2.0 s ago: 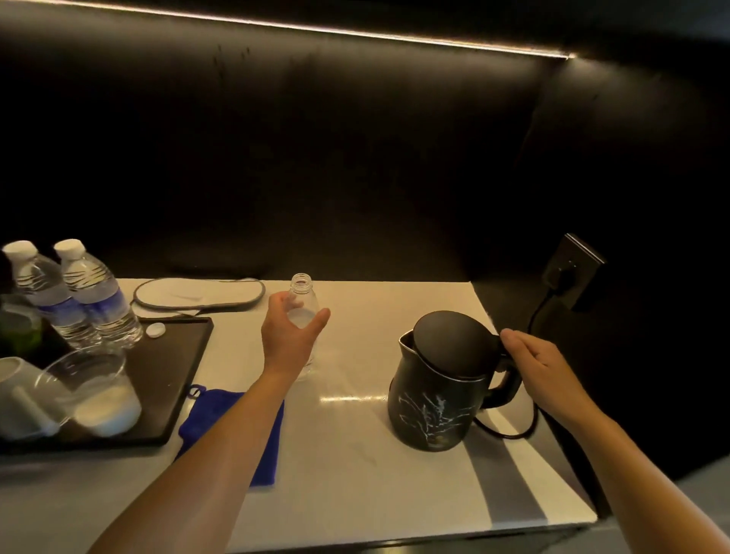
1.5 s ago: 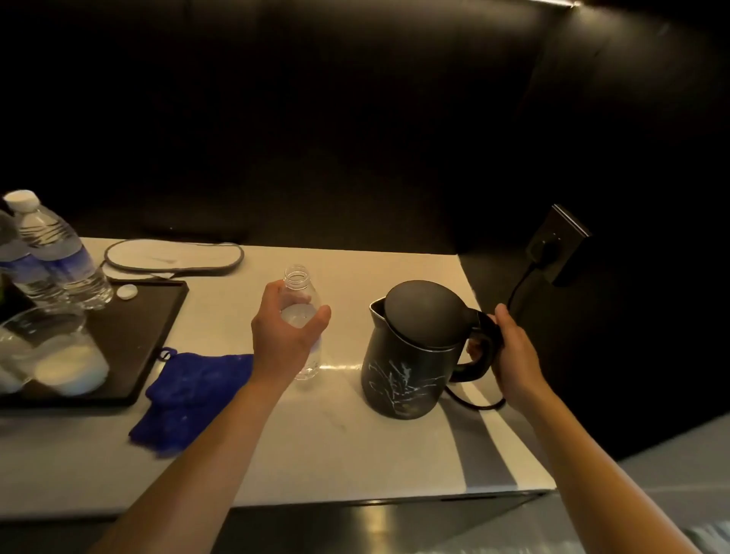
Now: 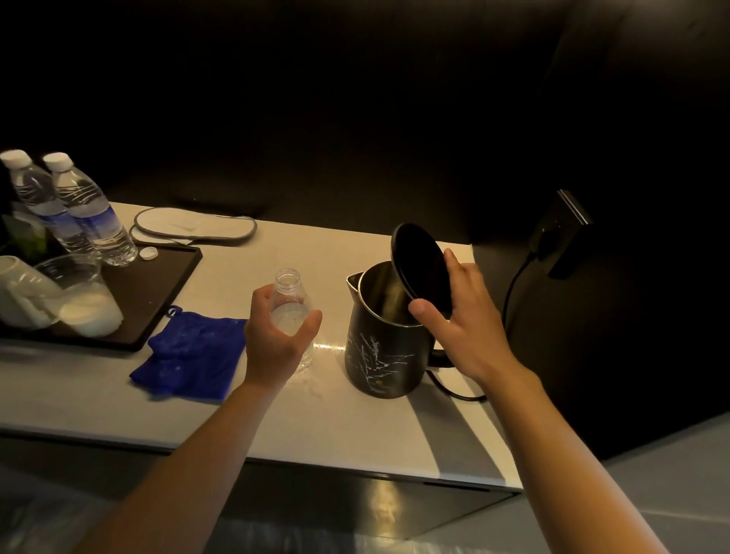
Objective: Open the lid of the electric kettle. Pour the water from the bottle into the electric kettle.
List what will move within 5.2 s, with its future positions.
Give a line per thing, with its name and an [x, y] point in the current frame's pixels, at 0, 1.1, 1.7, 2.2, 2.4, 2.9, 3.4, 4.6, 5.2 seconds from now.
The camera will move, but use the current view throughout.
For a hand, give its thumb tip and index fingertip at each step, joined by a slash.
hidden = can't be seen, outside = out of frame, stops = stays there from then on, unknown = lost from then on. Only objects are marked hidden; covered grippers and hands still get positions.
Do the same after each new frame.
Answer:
uncapped clear water bottle with blue label: [292, 323] [301, 290] [297, 276] [290, 265] [287, 259] [288, 252] [295, 244] [314, 243] [285, 270]
left hand: [317, 313]/[287, 290] [335, 280]/[322, 254] [352, 283]/[347, 252] [352, 289]/[340, 247] [344, 283]/[341, 239] [340, 285]/[338, 241] [349, 279]/[343, 236] [362, 279]/[341, 253] [310, 269]/[297, 239]
right hand: [412, 300]/[438, 249] [460, 280]/[458, 255] [472, 273]/[455, 254] [469, 275]/[453, 255] [467, 269]/[454, 254] [461, 271]/[453, 253] [459, 282]/[454, 253] [467, 278]/[455, 252] [467, 278]/[453, 256]

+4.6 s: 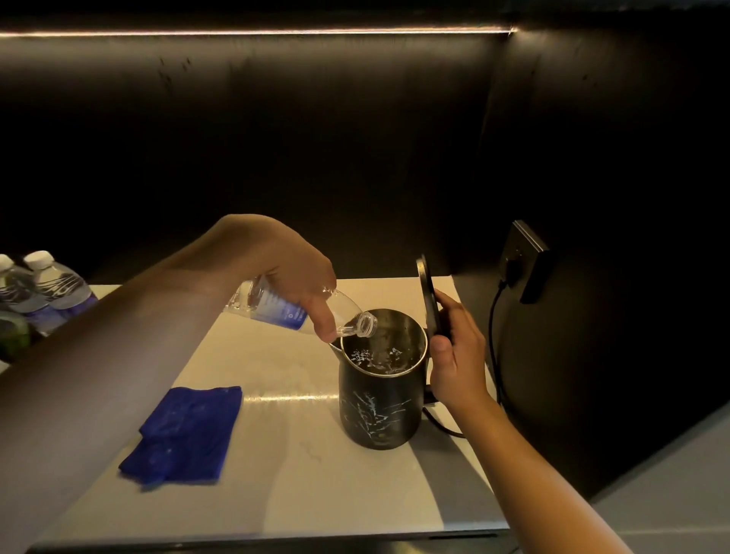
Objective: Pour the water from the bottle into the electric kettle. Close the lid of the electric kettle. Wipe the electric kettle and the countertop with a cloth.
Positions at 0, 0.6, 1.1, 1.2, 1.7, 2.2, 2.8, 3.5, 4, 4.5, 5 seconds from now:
uncapped clear water bottle with blue label: [290, 306] [267, 333] [260, 325] stops
blue cloth: [186, 435] [186, 435] [186, 435] [186, 435] [186, 435] [186, 435] [186, 435] [177, 436] [220, 432] [303, 381] [320, 388]
left hand: [340, 335]/[319, 310] [291, 330]/[276, 301] [280, 326]/[250, 300] [282, 329]/[252, 300] [281, 362]/[255, 341] [358, 372]/[348, 333] [357, 372]/[348, 332] [234, 423]/[222, 388] [219, 402]/[239, 411] [355, 377]/[329, 349] [329, 384]/[342, 371]
right hand: [437, 321]/[428, 293] [437, 321]/[427, 297] [438, 326]/[427, 301] [439, 325]/[428, 299] [432, 332]/[428, 291] [407, 328]/[408, 289] [385, 349]/[391, 303] [374, 349]/[388, 300] [374, 350]/[392, 300] [371, 348]/[404, 302] [372, 351]/[396, 303]

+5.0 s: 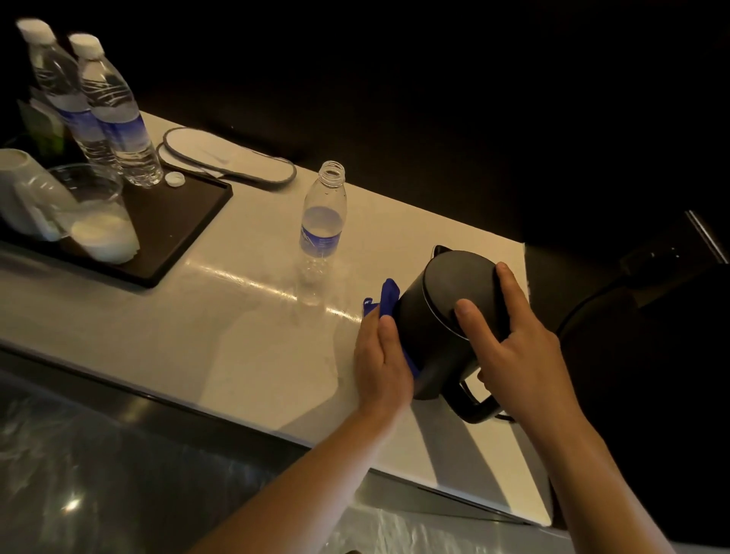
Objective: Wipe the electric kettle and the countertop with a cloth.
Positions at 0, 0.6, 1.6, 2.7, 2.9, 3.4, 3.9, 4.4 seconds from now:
blue cloth: [389, 322] [407, 289] [397, 292] [362, 308] [357, 309] [231, 301] [195, 332] [190, 348]
left hand: [384, 316]/[397, 306] [394, 283]/[419, 288] [402, 272]/[423, 298] [406, 327]/[399, 292] [388, 321]/[396, 298] [285, 278]/[285, 306] [274, 324]/[271, 286] [266, 321]/[267, 283]
right hand: [463, 304]/[504, 257] [473, 308]/[493, 251] [489, 287]/[484, 247] [496, 288]/[486, 281] [495, 289]/[487, 274] [497, 291]/[493, 276] [498, 290]/[499, 269] [527, 286]/[517, 280]

